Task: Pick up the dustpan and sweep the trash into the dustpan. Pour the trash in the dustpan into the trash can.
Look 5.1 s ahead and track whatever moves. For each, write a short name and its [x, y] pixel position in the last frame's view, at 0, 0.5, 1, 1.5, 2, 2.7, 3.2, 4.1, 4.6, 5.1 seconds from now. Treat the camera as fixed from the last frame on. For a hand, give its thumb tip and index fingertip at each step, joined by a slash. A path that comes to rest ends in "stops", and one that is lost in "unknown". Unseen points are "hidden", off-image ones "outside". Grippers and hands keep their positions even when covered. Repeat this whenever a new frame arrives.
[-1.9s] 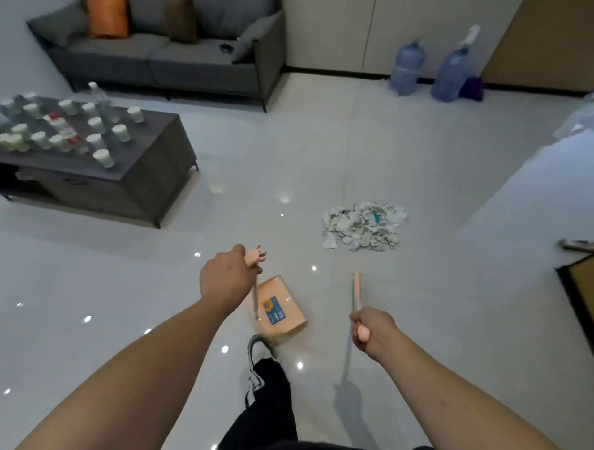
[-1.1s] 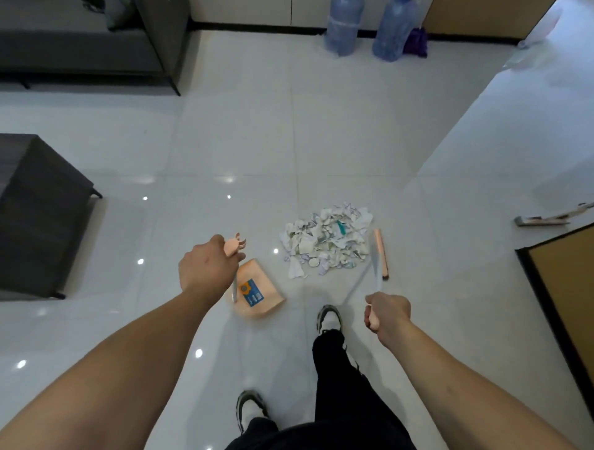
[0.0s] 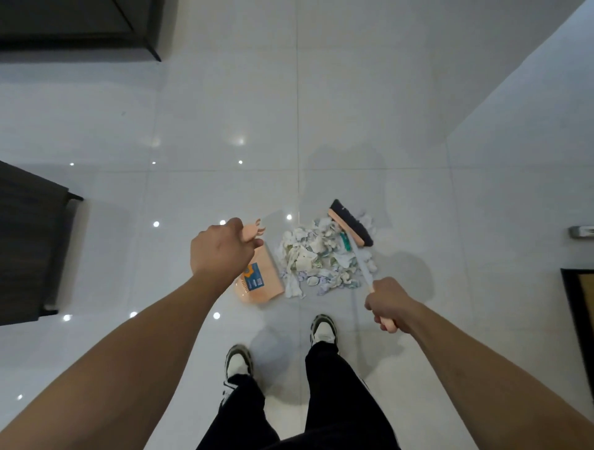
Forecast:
peach long-handled dustpan: [258, 277] [196, 313] [218, 303] [259, 282] [205, 269] [177, 322] outside outside hidden outside
peach broom with white pole: [352, 227] [229, 294] [287, 275] [371, 285] [267, 302] [201, 334] outside outside outside outside
pile of white paper scraps: [323, 255] [299, 282] [300, 279] [311, 271] [287, 269] [265, 277] [309, 367] outside outside outside
left hand: [258, 237]/[237, 241] [204, 260]/[186, 262] [215, 271]/[191, 271] [263, 249]/[242, 243] [203, 247]/[187, 237] [189, 287]/[173, 272] outside unknown
right hand: [374, 305]/[373, 299] [276, 385]/[277, 361] [319, 366]/[321, 347] [368, 377]/[367, 370] [220, 386]/[220, 379] [172, 444]/[183, 432] outside outside outside outside

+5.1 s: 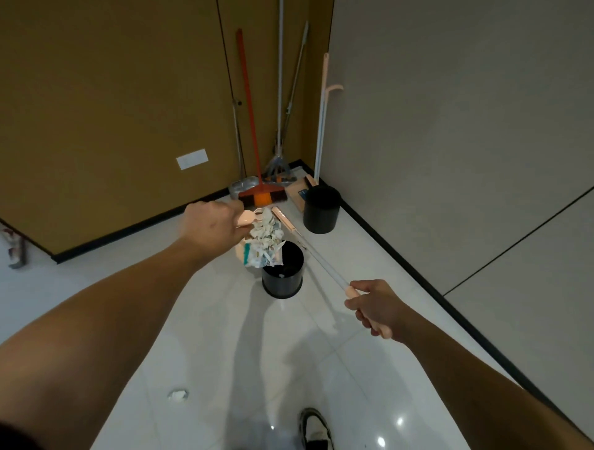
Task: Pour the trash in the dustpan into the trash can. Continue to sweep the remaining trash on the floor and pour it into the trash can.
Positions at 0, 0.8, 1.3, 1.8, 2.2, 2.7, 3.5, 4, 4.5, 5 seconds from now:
peach long-handled dustpan: [259, 241] [268, 237] [267, 233] [267, 231] [264, 225] [257, 234] [201, 226] [263, 198] [259, 187] [214, 189]
peach broom with white pole: [289, 225] [292, 227] [296, 226] [300, 226] [300, 227] [294, 235] [304, 234] [345, 199] [338, 189] [268, 188]
pile of white paper scraps: [265, 240] [276, 247] [278, 253] [275, 263] [275, 277] [282, 267] stops
left hand: [247, 227]/[232, 220] [254, 229]/[238, 221] [252, 232]/[238, 225] [248, 240]/[236, 230] [238, 245]/[239, 239] [233, 245]/[236, 240] [183, 216]/[166, 214] [236, 186]/[223, 191] [239, 180]/[228, 182] [195, 181]/[183, 182]
right hand: [348, 301]/[350, 282] [343, 298]/[345, 283] [346, 302]/[349, 286] [346, 305]/[350, 288] [344, 306]/[350, 289] [336, 316]/[345, 298] [330, 292]/[332, 288] [362, 229]/[362, 228] [349, 212]/[348, 211] [288, 205]/[289, 206]

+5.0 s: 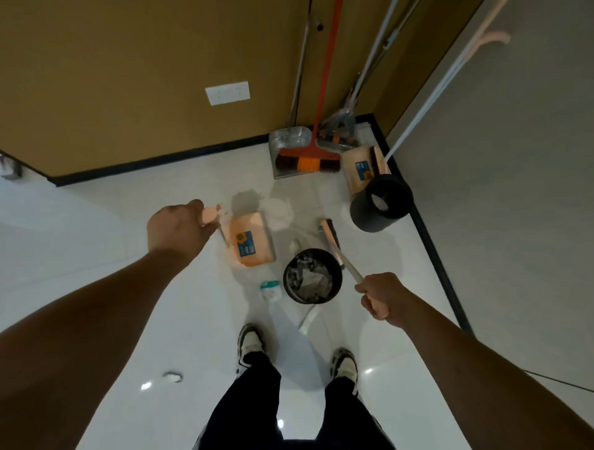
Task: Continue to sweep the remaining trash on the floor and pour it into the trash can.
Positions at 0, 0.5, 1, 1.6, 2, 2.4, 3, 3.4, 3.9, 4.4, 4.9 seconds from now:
peach long-handled dustpan: [247, 240] [153, 261] [163, 386] outside outside outside outside outside outside outside outside
peach broom with white pole: [332, 244] [238, 241] [248, 329] outside outside outside outside outside outside outside outside
left hand: [218, 219]/[197, 221] [127, 241]/[101, 251] [102, 389]/[74, 418] outside outside outside outside outside outside outside outside
right hand: [358, 292]/[358, 293] [281, 278]/[279, 280] [308, 364]/[304, 365] outside outside outside outside outside outside outside outside

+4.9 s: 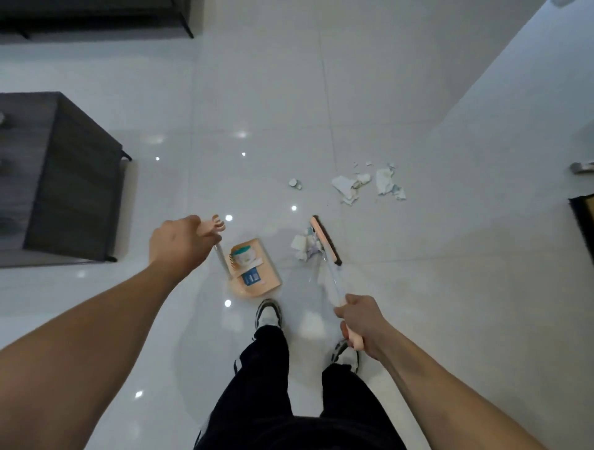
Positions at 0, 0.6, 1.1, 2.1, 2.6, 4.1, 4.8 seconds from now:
peach long-handled dustpan: [251, 269] [208, 251] [207, 259] [145, 274] [119, 289] [134, 299] [155, 264]
peach broom with white pole: [326, 242] [211, 229] [266, 241] [199, 188] [166, 198] [201, 222] [157, 210]
left hand: [216, 232]/[198, 239] [180, 217]/[163, 222] [179, 233]/[162, 236] [70, 300]/[53, 329] [11, 335]/outside [78, 312]/[61, 333] [103, 251]/[87, 264]
right hand: [338, 314]/[339, 309] [274, 270]/[278, 262] [285, 285]/[283, 287] [245, 222]/[242, 218] [215, 226]/[212, 226] [240, 265]/[252, 257] [228, 243]/[236, 231]

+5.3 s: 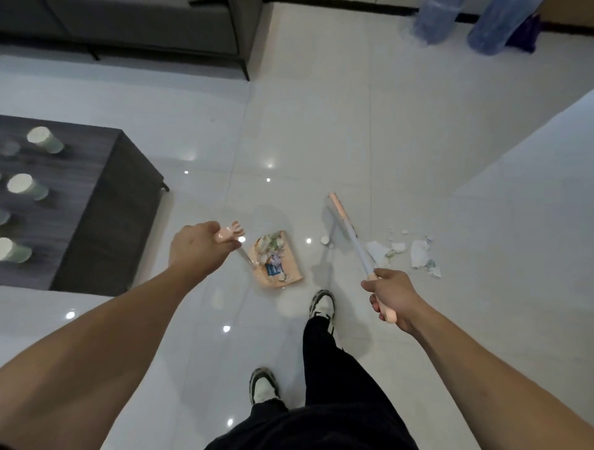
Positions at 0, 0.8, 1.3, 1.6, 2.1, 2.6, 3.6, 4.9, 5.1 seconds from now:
peach long-handled dustpan: [275, 261] [326, 185] [381, 165] [416, 178] [405, 178] [380, 179] [379, 194] [306, 144] [309, 150]
peach broom with white pole: [344, 217] [355, 151] [467, 173] [501, 202] [430, 191] [393, 179] [411, 168] [373, 108] [376, 114]
left hand: [238, 239]/[216, 248] [310, 151]/[292, 154] [369, 136]/[351, 134] [401, 147]/[380, 144] [404, 149]/[386, 146] [378, 153]/[360, 150] [351, 156]/[332, 156] [272, 119]/[257, 124] [265, 138]/[250, 145]
right hand: [364, 286]/[371, 282] [402, 206]/[404, 204] [455, 229]/[458, 227] [488, 246]/[489, 246] [433, 257]/[430, 261] [402, 253]/[408, 254] [432, 223]/[435, 223] [390, 147]/[390, 142] [393, 148]/[391, 147]

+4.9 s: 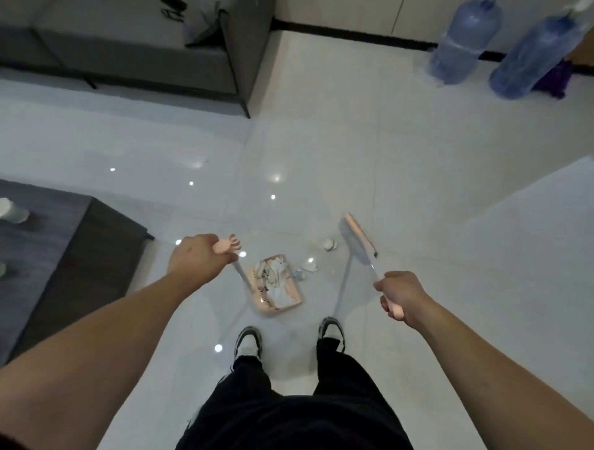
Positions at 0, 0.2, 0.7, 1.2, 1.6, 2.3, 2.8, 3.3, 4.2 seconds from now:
peach long-handled dustpan: [275, 284] [279, 287] [277, 311] [230, 366] [191, 319] [144, 260] [129, 313] [118, 320] [174, 354]
peach broom with white pole: [361, 237] [368, 230] [281, 298] [239, 337] [236, 279] [238, 277] [216, 253] [139, 314] [244, 323]
left hand: [235, 253]/[217, 259] [226, 275]/[205, 289] [233, 297]/[217, 309] [177, 355]/[165, 378] [117, 310]/[102, 329] [88, 236]/[71, 247] [79, 301]/[67, 312] [93, 285]/[82, 291] [157, 307]/[132, 312]
right hand: [378, 290]/[378, 285] [384, 276]/[382, 274] [354, 345]/[346, 323] [320, 380]/[322, 352] [301, 305]/[300, 301] [244, 362]/[268, 335] [245, 330]/[248, 320] [234, 383]/[236, 352] outside/[278, 430]

